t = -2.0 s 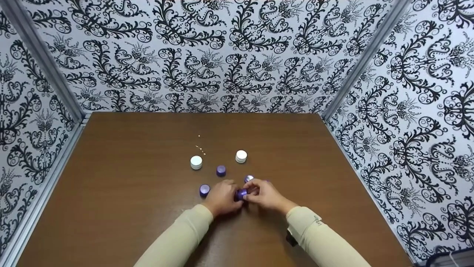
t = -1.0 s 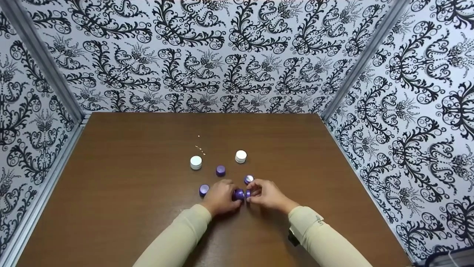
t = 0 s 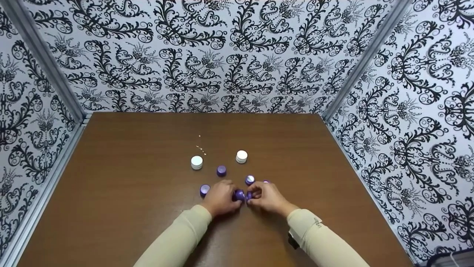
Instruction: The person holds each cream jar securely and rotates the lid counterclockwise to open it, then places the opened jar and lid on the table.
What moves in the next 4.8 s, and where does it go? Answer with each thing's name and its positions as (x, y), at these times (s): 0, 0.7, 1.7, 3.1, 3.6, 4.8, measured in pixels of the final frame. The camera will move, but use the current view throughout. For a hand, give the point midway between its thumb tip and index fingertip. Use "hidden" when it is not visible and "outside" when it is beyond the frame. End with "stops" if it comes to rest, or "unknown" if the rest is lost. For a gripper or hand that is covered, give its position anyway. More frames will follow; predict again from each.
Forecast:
left hand: (240, 200) (240, 200) (240, 201) (240, 202) (241, 200) (207, 191)

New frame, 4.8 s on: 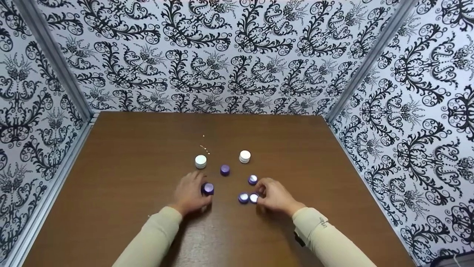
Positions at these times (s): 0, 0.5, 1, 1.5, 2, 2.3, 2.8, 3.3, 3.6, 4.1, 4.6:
right hand: (259, 197) (237, 192) (226, 192) (223, 189) (221, 190) (221, 190) (219, 188) (218, 192) stops

